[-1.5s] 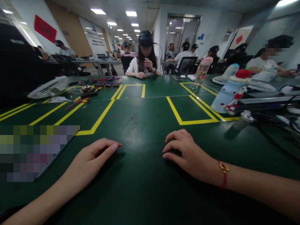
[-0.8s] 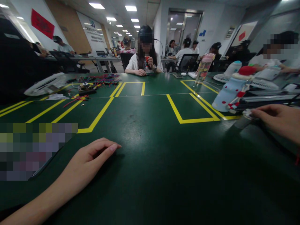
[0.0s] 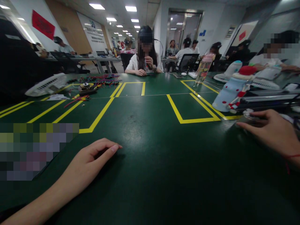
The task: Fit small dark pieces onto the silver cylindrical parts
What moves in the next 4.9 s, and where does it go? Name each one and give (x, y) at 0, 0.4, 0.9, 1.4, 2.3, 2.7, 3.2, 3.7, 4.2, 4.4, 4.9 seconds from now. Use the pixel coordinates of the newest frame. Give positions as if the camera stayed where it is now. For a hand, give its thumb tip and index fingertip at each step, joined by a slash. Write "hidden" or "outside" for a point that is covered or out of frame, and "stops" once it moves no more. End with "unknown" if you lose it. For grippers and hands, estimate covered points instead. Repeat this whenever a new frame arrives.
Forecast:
silver cylindrical motor: (245, 119) (184, 146) (163, 157) (164, 157) (177, 145) (251, 120) stops
small dark gear: hidden hidden (163, 153) (165, 151) (164, 160) stops
left hand: (118, 148)/(119, 150) (120, 147)/(121, 150) (152, 151)/(157, 147) (163, 149)/(164, 152) (162, 160)/(165, 157) (115, 144)/(117, 144) (117, 145)/(117, 147) stops
right hand: (239, 123)/(251, 115) (191, 156)/(192, 140) (164, 174)/(163, 144) (165, 171)/(162, 145) (176, 152)/(173, 138) (239, 121)/(248, 116) (165, 164)/(162, 155) (252, 113)/(255, 113) (257, 113)/(260, 114) (258, 114)/(261, 115) (254, 116)/(258, 115)

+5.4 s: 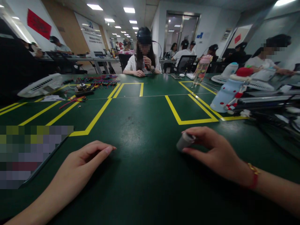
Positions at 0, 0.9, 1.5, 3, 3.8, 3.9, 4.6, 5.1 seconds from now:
silver cylindrical motor: (185, 141) (163, 159) (180, 142) (245, 122) (245, 122) (245, 122) (239, 120) (164, 156)
left hand: (114, 148)/(115, 151) (163, 152)/(167, 154) (153, 156)/(156, 149) (113, 148)/(114, 150) (113, 149)/(113, 151) (113, 149)/(113, 152) (114, 149)/(114, 152) (120, 149)/(121, 149)
right hand: (191, 150)/(190, 132) (164, 174)/(160, 146) (182, 148)/(179, 131) (255, 115)/(257, 117) (252, 117)/(256, 117) (252, 116)/(256, 117) (235, 127)/(243, 118) (169, 170)/(163, 149)

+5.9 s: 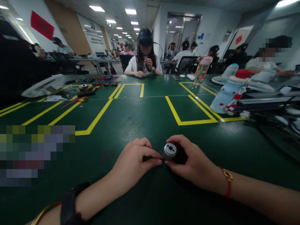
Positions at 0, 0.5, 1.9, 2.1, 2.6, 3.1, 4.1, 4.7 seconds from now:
silver cylindrical motor: (169, 153) (242, 121) (241, 122) (241, 122) (241, 122) (175, 146) (172, 151) (247, 123)
left hand: (160, 160)/(163, 159) (115, 144)/(116, 143) (116, 145)/(117, 145) (116, 146)/(117, 145) (116, 146)/(117, 145) (118, 146)/(119, 146) (161, 162)/(165, 161) (113, 146)/(116, 143)
right hand: (170, 163)/(167, 143) (233, 124)/(245, 115) (249, 115)/(255, 115) (247, 116)/(251, 117) (244, 118)/(249, 117) (182, 151)/(181, 138) (172, 158)/(170, 142) (232, 124)/(247, 112)

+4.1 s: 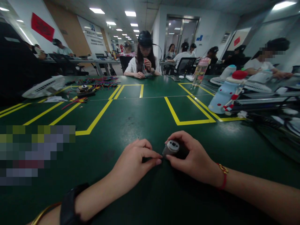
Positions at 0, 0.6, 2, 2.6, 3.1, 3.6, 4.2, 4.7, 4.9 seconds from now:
silver cylindrical motor: (171, 149) (244, 123) (244, 123) (243, 122) (170, 151) (161, 155) (178, 143) (241, 123) (241, 123)
small dark gear: (162, 159) (160, 161) hidden hidden hidden (162, 151) (159, 162) stops
left hand: (160, 160)/(164, 159) (113, 145)/(116, 142) (118, 149)/(120, 146) (117, 150)/(121, 146) (118, 149)/(120, 146) (156, 151)/(160, 148) (158, 162)/(160, 160) (114, 149)/(117, 150) (114, 150)/(117, 153)
right hand: (171, 156)/(169, 141) (230, 123)/(244, 111) (252, 118)/(256, 118) (246, 120)/(249, 117) (180, 158)/(172, 143) (163, 167)/(161, 145) (176, 152)/(176, 134) (234, 125)/(245, 110) (190, 149)/(185, 130)

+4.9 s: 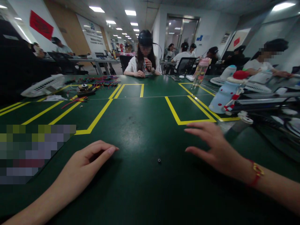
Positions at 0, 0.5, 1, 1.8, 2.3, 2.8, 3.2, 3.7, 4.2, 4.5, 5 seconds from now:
silver cylindrical motor: (242, 125) (242, 125) (242, 125) (241, 123) (166, 154) (166, 154) (171, 153) (216, 127) (240, 125) stops
small dark gear: (159, 161) hidden hidden hidden (166, 150) (167, 150) (162, 159) (162, 162) (162, 162) hidden hidden
left hand: (116, 150)/(118, 152) (118, 150)/(119, 155) (118, 152)/(118, 156) (119, 153)/(120, 157) (119, 155)/(120, 156) (168, 152)/(171, 149) (160, 157)/(162, 157) (133, 154)/(136, 150) (121, 149)/(120, 144) (120, 152)/(120, 147) (121, 153)/(122, 147)
right hand: (191, 149)/(187, 130) (224, 120)/(223, 117) (250, 117)/(252, 118) (240, 123)/(251, 121) (168, 162)/(167, 149) (166, 165)/(165, 141) (170, 160)/(169, 144) (212, 129)/(218, 119) (191, 150)/(188, 132) (184, 139)/(181, 136) (249, 119)/(251, 119)

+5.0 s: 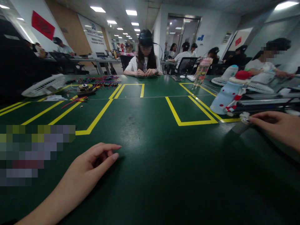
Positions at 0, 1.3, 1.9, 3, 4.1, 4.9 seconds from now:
silver cylindrical motor: (242, 126) (160, 158) (169, 152) (243, 126) (243, 126) (169, 152)
small dark gear: hidden (162, 153) (162, 163) hidden hidden hidden
left hand: (120, 154)/(121, 149) (133, 156)/(137, 150) (159, 163)/(161, 166) (120, 151)/(125, 152) (121, 155)/(124, 155) (123, 155)/(126, 157)
right hand: (251, 120)/(253, 120) (163, 176)/(161, 146) (167, 161)/(166, 145) (163, 165)/(161, 159) (251, 119)/(256, 119) (176, 156)/(174, 144)

